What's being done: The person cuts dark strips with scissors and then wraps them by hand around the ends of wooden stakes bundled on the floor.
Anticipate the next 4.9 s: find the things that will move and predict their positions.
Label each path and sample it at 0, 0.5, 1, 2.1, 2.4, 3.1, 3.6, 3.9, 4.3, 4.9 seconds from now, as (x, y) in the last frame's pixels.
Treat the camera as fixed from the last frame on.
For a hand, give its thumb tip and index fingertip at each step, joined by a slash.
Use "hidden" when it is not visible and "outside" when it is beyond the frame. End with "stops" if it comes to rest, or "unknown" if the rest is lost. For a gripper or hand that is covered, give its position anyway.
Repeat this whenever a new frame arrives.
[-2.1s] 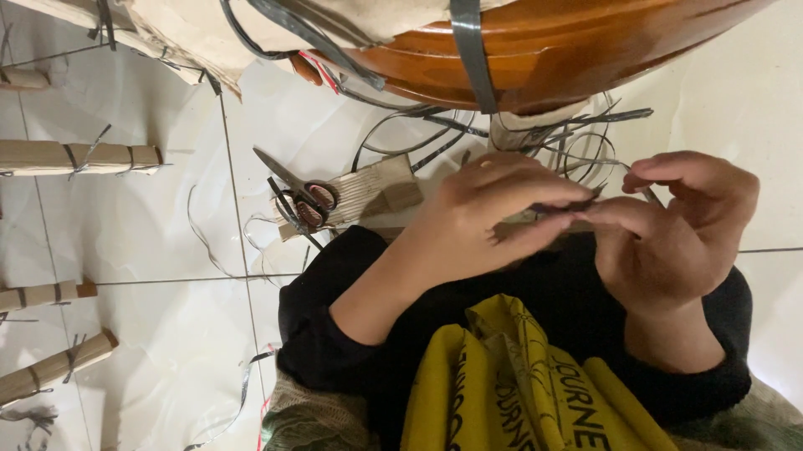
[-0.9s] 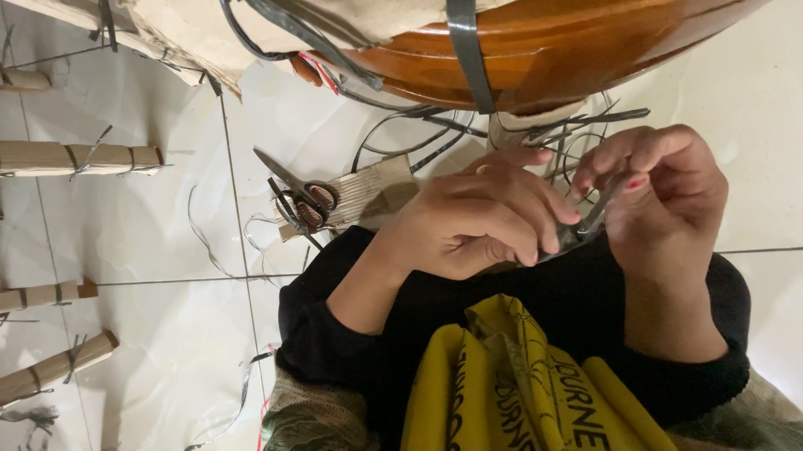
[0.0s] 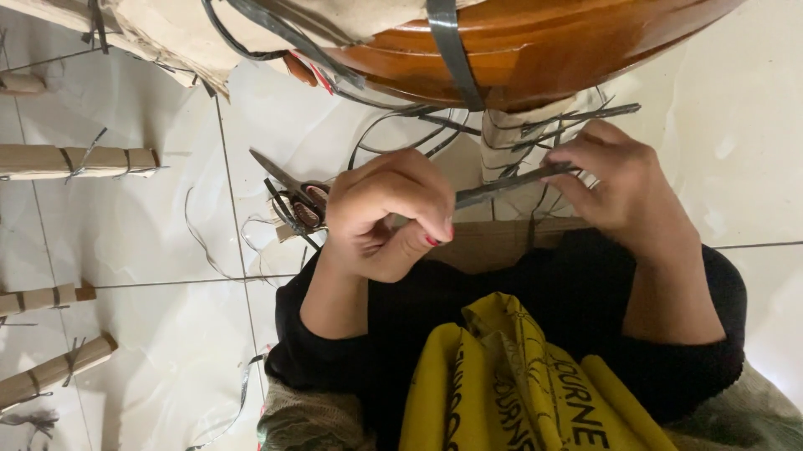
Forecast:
dark plastic strip: (502, 187) (438, 241) outside (572, 209) (572, 216) (579, 217) (578, 219) (572, 220) (571, 233) (574, 215)
left hand: (434, 226)/(446, 229) (352, 414)/(352, 445) outside (570, 235)/(584, 187) (569, 235)/(572, 219) (572, 231)/(591, 209) (572, 222)/(577, 209) (572, 220)/(580, 210) (570, 222)/(579, 200) (572, 217)/(571, 189)
right hand: (547, 174)/(548, 162) (563, 153)/(553, 163) (566, 145)/(580, 146) (582, 203)/(581, 195) (583, 203)/(592, 205) (597, 214)/(596, 211) (596, 229)/(594, 201) (587, 215)/(594, 203) (593, 199)/(592, 189) (588, 201)/(591, 197)

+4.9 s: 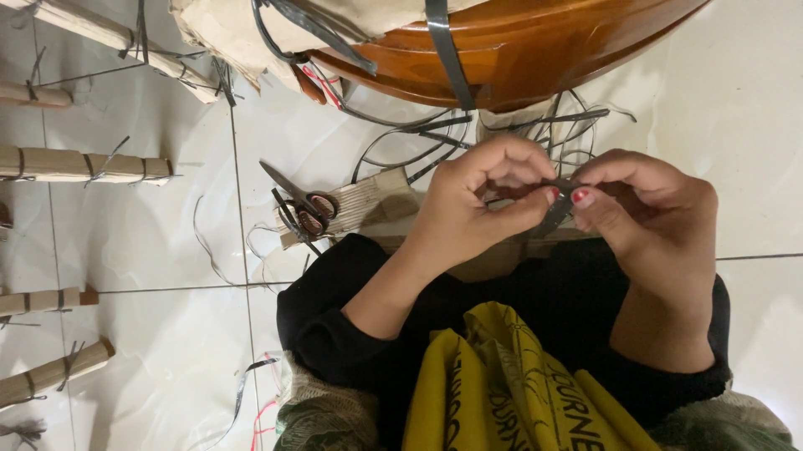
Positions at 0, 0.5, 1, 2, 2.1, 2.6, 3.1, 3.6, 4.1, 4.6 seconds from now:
dark plastic strip: (560, 203) (552, 199) (555, 174) (547, 217) (551, 205) (560, 191) (553, 160) (471, 253) (560, 259) (572, 213)
left hand: (557, 202)/(555, 175) (539, 176)/(539, 161) (535, 212)/(537, 161) (546, 220)/(555, 253) (557, 200)/(547, 201) (557, 216)/(556, 227) (535, 190)/(558, 196) (492, 252)/(495, 295) (552, 257)/(565, 253) (554, 222)/(570, 212)
right hand: (573, 193)/(576, 189) (617, 182)/(606, 184) (633, 159)/(627, 166) (523, 184)/(569, 153) (534, 181)/(573, 146) (564, 225)/(560, 193) (602, 180)/(596, 191) (614, 117)/(611, 126) (563, 146)/(573, 134) (580, 227)/(554, 221)

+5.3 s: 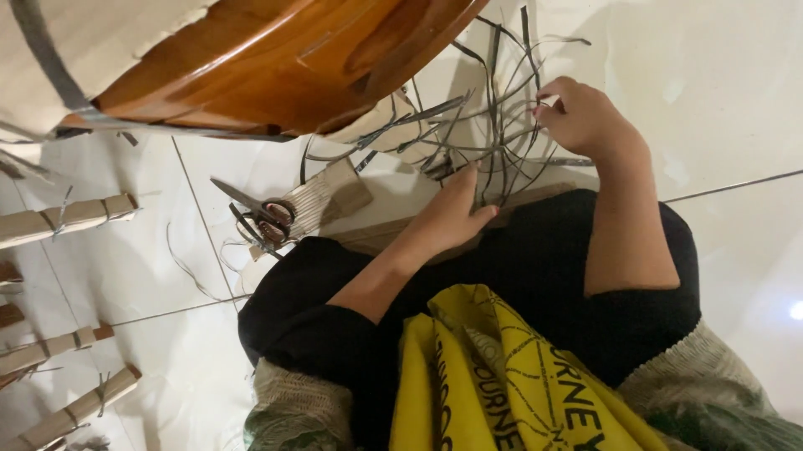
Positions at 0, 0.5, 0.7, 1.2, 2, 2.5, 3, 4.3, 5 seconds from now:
dark plastic strip: (368, 158) (368, 158) (368, 158) (368, 158) (384, 202) (384, 202) (383, 198) stops
left hand: (496, 209)/(478, 163) (506, 197)/(475, 137) (495, 185)/(475, 130) (458, 317)/(464, 295) (357, 216)/(356, 193) (373, 201)/(385, 195) (377, 196)/(380, 180) (391, 201)/(381, 171) (394, 203)/(381, 188)
right hand: (537, 107)/(554, 100) (547, 113)/(605, 105) (513, 124)/(559, 108) (395, 219)/(398, 211) (394, 191)/(393, 189) (414, 188)/(417, 194) (413, 193)/(415, 193) (408, 199)/(410, 198) (416, 196)/(415, 195)

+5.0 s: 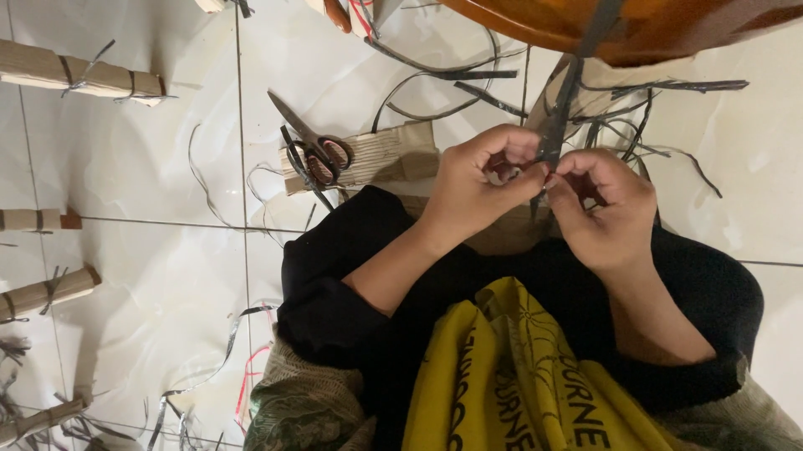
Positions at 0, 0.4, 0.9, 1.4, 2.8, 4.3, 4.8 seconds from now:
dark plastic strip: (550, 157) (556, 166) (571, 177) (570, 180) (577, 176) (569, 176) (571, 182)
left hand: (551, 168)/(542, 149) (550, 175)/(550, 168) (557, 186)/(566, 182) (559, 187)/(562, 171) (560, 192)/(568, 166) (563, 186)/(566, 170) (559, 181)/(567, 169)
right hand: (554, 171)/(559, 169) (556, 188)/(566, 169) (564, 190)/(565, 180) (558, 185)/(568, 184) (566, 183)/(586, 174) (574, 181)/(577, 176) (581, 185)/(593, 177)

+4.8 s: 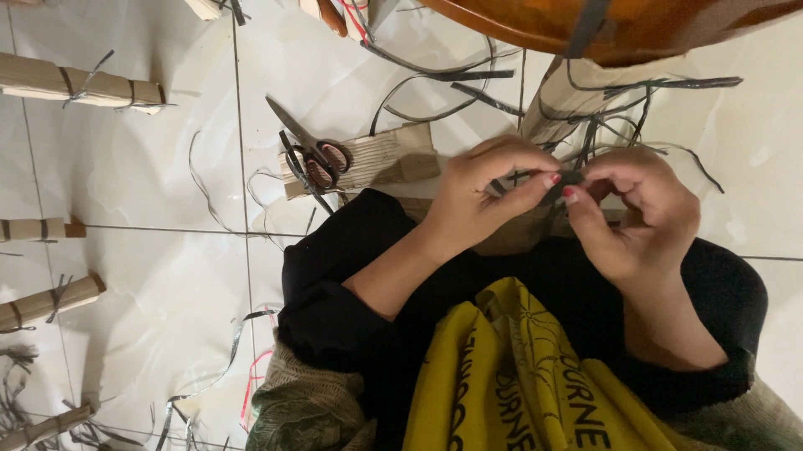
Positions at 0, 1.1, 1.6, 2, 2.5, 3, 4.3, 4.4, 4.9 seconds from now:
dark plastic strip: (565, 180) (568, 187) (571, 190) (569, 199) (565, 200) (561, 190) (569, 185) (559, 186) (566, 195)
left hand: (552, 180)/(559, 168) (557, 189)/(561, 181) (560, 193)/(565, 184) (567, 220)/(575, 183) (558, 214)/(568, 188) (561, 218)/(560, 203) (555, 197)/(561, 172) (565, 216)/(567, 164) (560, 196)/(557, 187)
right hand: (575, 183)/(586, 174) (583, 181)/(588, 190) (577, 186)/(592, 185) (581, 191)/(591, 192) (575, 194)/(583, 194) (570, 195)/(582, 196) (581, 193)/(604, 176) (581, 194)/(601, 177) (585, 187)/(601, 185)

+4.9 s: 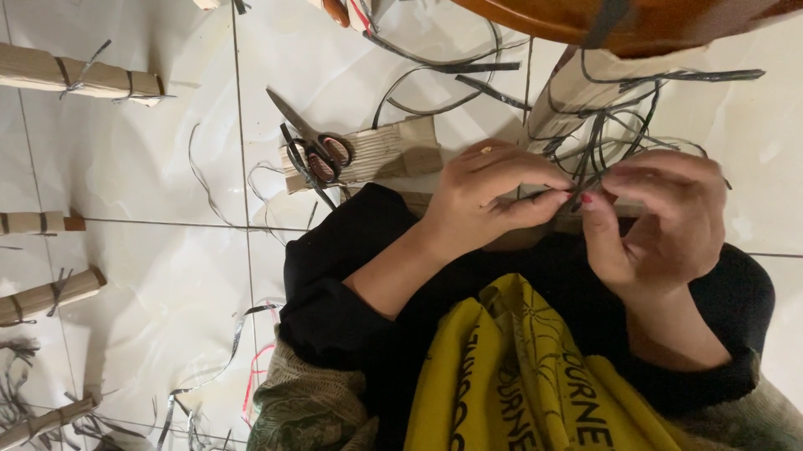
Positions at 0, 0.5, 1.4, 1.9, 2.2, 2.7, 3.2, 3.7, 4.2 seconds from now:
dark plastic strip: (573, 193) (571, 193) (571, 195) (570, 197) (569, 199) (583, 205) (572, 202) (568, 210) (574, 203)
left hand: (567, 194)/(565, 185) (562, 187)/(561, 181) (562, 184)/(561, 182) (561, 184)/(561, 183) (560, 182)/(559, 183) (553, 210)/(583, 195) (557, 206)/(569, 206) (562, 214)/(565, 211) (533, 234)/(536, 231)
right hand: (594, 185)/(610, 183) (589, 190)/(605, 179) (594, 182)/(585, 192) (589, 185)/(584, 195) (598, 177)/(583, 193) (599, 205)/(590, 204) (583, 197)/(577, 205) (579, 201)/(578, 206) (585, 189)/(597, 185)

